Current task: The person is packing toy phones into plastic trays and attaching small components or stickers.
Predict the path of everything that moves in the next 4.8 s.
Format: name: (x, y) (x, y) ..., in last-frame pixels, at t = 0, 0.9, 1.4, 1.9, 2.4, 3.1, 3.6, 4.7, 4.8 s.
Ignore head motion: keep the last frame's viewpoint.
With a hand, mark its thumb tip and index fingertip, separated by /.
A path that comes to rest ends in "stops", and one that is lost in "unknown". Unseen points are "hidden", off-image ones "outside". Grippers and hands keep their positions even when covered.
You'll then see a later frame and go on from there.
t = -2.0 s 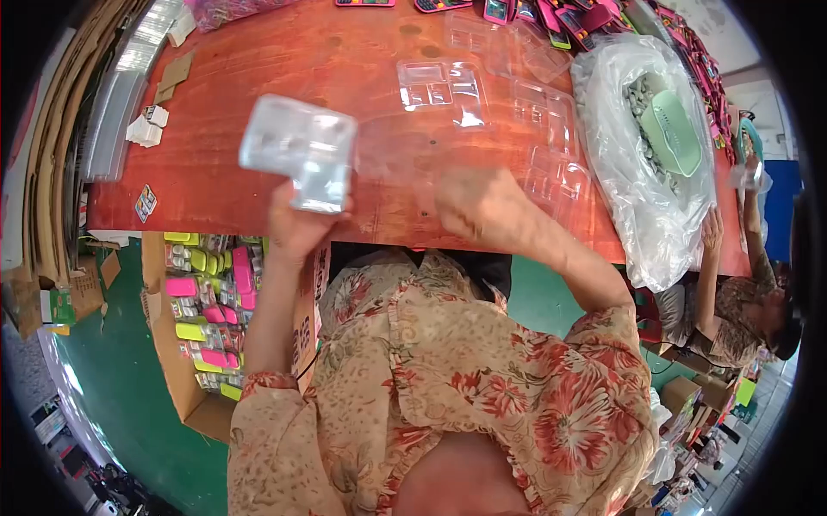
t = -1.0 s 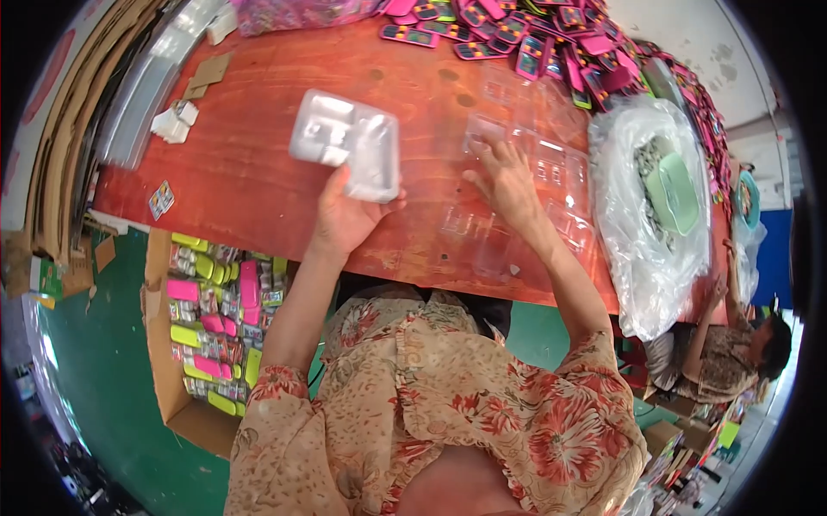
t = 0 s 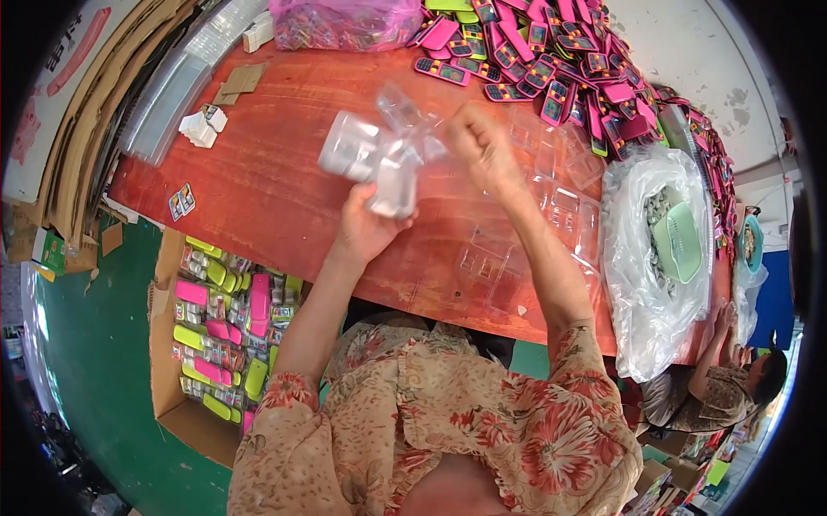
stack of clear plastic trays: (372, 160) (376, 165) (315, 175) (353, 174) (269, 172) (309, 143) (286, 155) (247, 181) (250, 181)
clear plastic tray: (411, 119) (459, 109) stops
left hand: (368, 181)/(406, 177) (375, 195)/(410, 192) (313, 200)/(354, 189) (354, 204)/(390, 196) (268, 188)/(305, 174) (306, 166)/(351, 156) (289, 169)/(322, 158) (248, 198)/(285, 180) (248, 199)/(284, 182)
right hand: (450, 137)/(452, 142) (401, 213)/(397, 216) (446, 207)/(445, 196) (389, 224)/(384, 230) (423, 299)/(430, 288) (346, 185)/(348, 189) (387, 110)/(389, 104) (358, 152)/(356, 143) (369, 161)/(371, 148)

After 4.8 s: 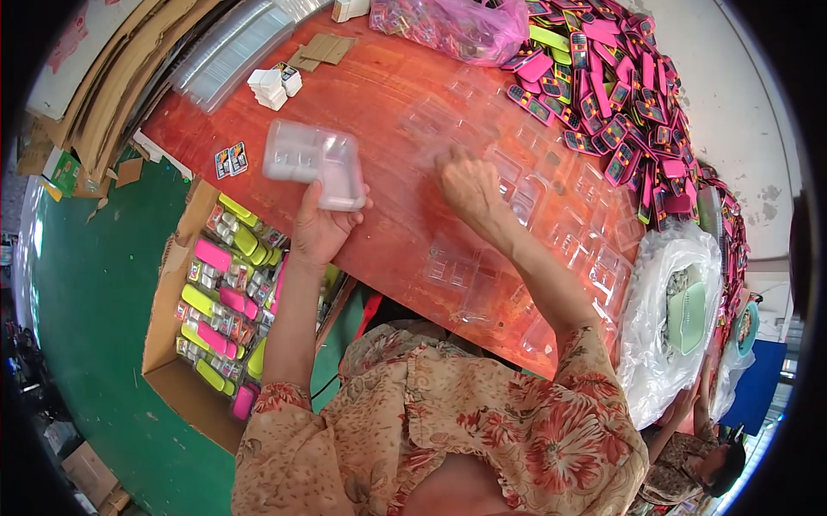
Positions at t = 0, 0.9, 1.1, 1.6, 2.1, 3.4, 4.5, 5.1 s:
stack of clear plastic trays: (317, 160) (300, 173) (256, 198) (275, 171) (266, 114) (257, 139) (222, 155) (185, 220)
clear plastic tray: hidden hidden (356, 152) (367, 206) stops
clear plastic tray: hidden hidden hidden hidden (301, 110) (397, 65) stops
clear plastic tray: hidden hidden hidden hidden hidden (287, 138) (362, 101) (362, 101)
left hand: (312, 180)/(352, 171) (324, 208)/(352, 191) (266, 213)/(304, 197) (296, 196)/(324, 177) (307, 150)/(346, 139) (293, 178)/(343, 165) (274, 193)/(317, 172) (213, 243)/(242, 214)
right hand: (441, 172)/(446, 160) (370, 188)/(372, 191) (388, 200)/(395, 193) (339, 234)/(358, 221) (364, 129)/(364, 129) (333, 170)/(338, 171) (306, 195)/(312, 196) (309, 185)/(318, 180)

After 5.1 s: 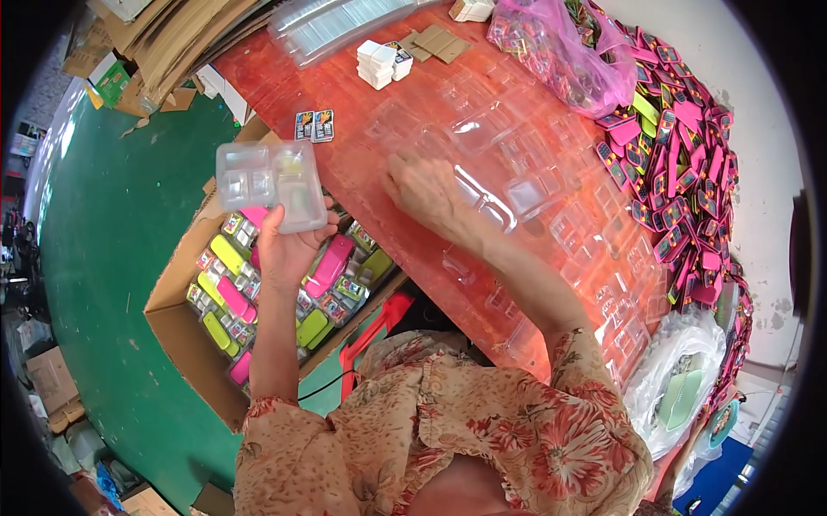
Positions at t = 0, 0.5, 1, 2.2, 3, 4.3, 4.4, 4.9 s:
stack of clear plastic trays: (273, 182) (246, 115) (259, 105) (249, 65) (282, 78) stops
pink toy phone: hidden hidden hidden hidden (686, 192) (686, 192) (684, 190) (684, 213)
left hand: (276, 206)/(314, 184) (246, 136)/(275, 130) (257, 115)/(270, 125) (240, 77)/(217, 111) (560, 297)/(578, 266) (653, 216)/(655, 194) (654, 208)/(654, 190) (660, 179)/(651, 181)
right hand: (394, 176)/(403, 174) (405, 154)/(402, 129) (483, 196)/(481, 173) (610, 366)/(618, 357) (587, 332)/(603, 312) (662, 299)/(660, 291) (663, 291)/(667, 286) (657, 224)/(671, 229)

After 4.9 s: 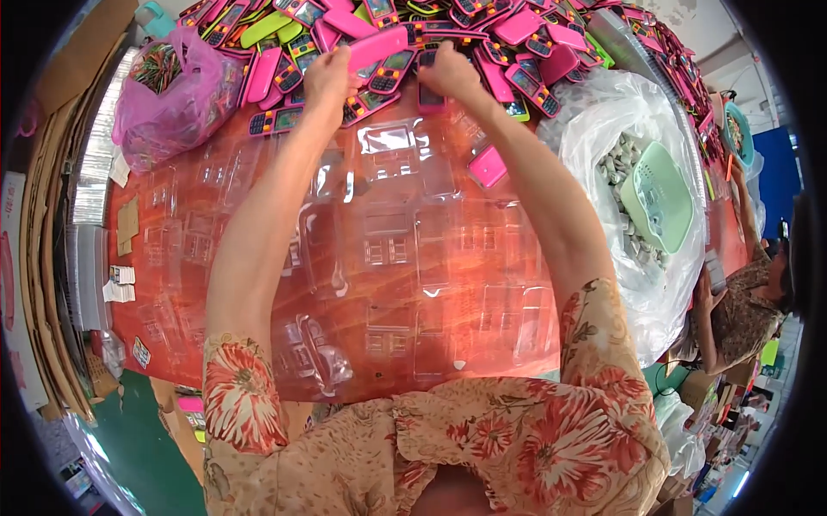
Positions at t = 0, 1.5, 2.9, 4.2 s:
pink toy phone: (430, 80) (425, 158) stops
pink toy phone: (376, 49) (291, 131) (532, 314) hidden
left hand: (347, 48)/(353, 58) (258, 132)/(280, 138) (518, 264)/(512, 263) (306, 90)/(303, 87)
right hand: (423, 72)/(447, 54) (402, 72)/(388, 59) (532, 300)/(533, 270) (390, 77)/(392, 77)

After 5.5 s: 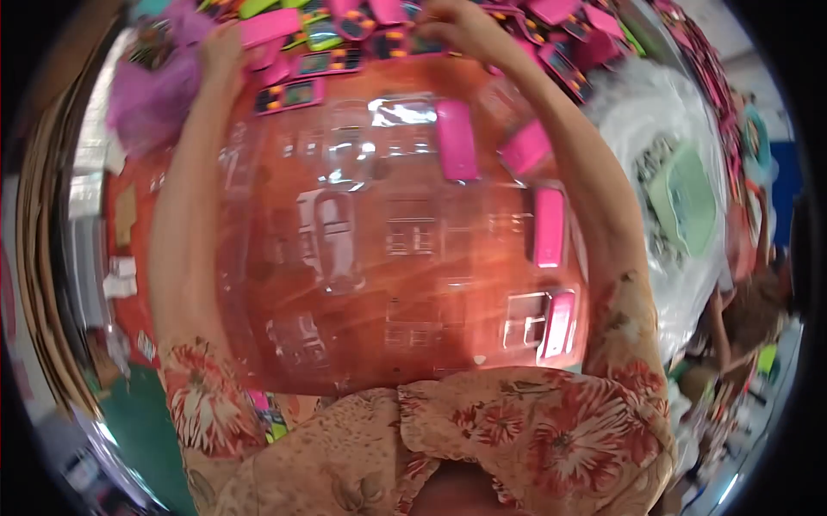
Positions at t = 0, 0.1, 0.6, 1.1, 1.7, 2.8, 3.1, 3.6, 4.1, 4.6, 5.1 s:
pink toy phone: (269, 27) (256, 40) (273, 154) (318, 193) (263, 215) (337, 245) (351, 244) (344, 243) (340, 249) stops
pink toy phone: (411, 44) (410, 47) (405, 91) (322, 123) (352, 134) (338, 155) stops
left hand: (240, 29)/(242, 20) (221, 45)/(227, 34) (242, 153)/(257, 127) (311, 160)/(294, 118) (242, 204)/(246, 186) (360, 256)/(341, 218) (377, 266)/(348, 210) (368, 271)/(335, 205) (377, 283)/(354, 232) (371, 283)/(349, 231) (415, 288)/(407, 240)
right hand: (429, 33)/(424, 27) (434, 35)/(423, 31) (428, 68)/(410, 63) (354, 90)/(340, 85) (362, 168)/(354, 153) (365, 218)/(359, 190) (381, 205)/(369, 185) (374, 192)/(362, 175) (287, 101)/(290, 86) (305, 85)/(304, 75) (413, 77)/(398, 63)

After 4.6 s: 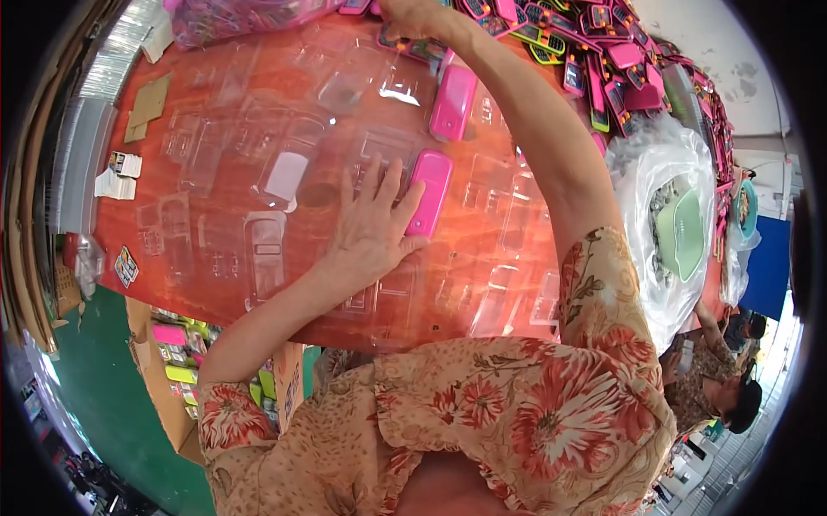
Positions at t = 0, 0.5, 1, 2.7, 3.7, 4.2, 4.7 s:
clear plastic tray: (472, 297) (472, 297) (472, 297) (472, 297) (477, 276) (467, 310) (467, 310)
pink toy phone: hidden (526, 105) (519, 203) (534, 215) stops
pink toy phone: hidden hidden hidden (500, 307) (507, 279) (489, 318) (489, 318)
pink toy phone: hidden hidden hidden hidden (361, 244) (418, 291) (404, 300)
left hand: (423, 241)/(421, 183) (469, 255)/(478, 207) (488, 252)/(496, 209) outside (333, 238)/(353, 216) (395, 278)/(404, 246) (385, 329)/(370, 286)
right hand: (395, 33)/(397, 23) (546, 70)/(533, 52) (512, 160)/(535, 156) (521, 295)/(520, 273) (490, 340)/(486, 333) (447, 255)/(435, 232) (420, 276)/(406, 257)

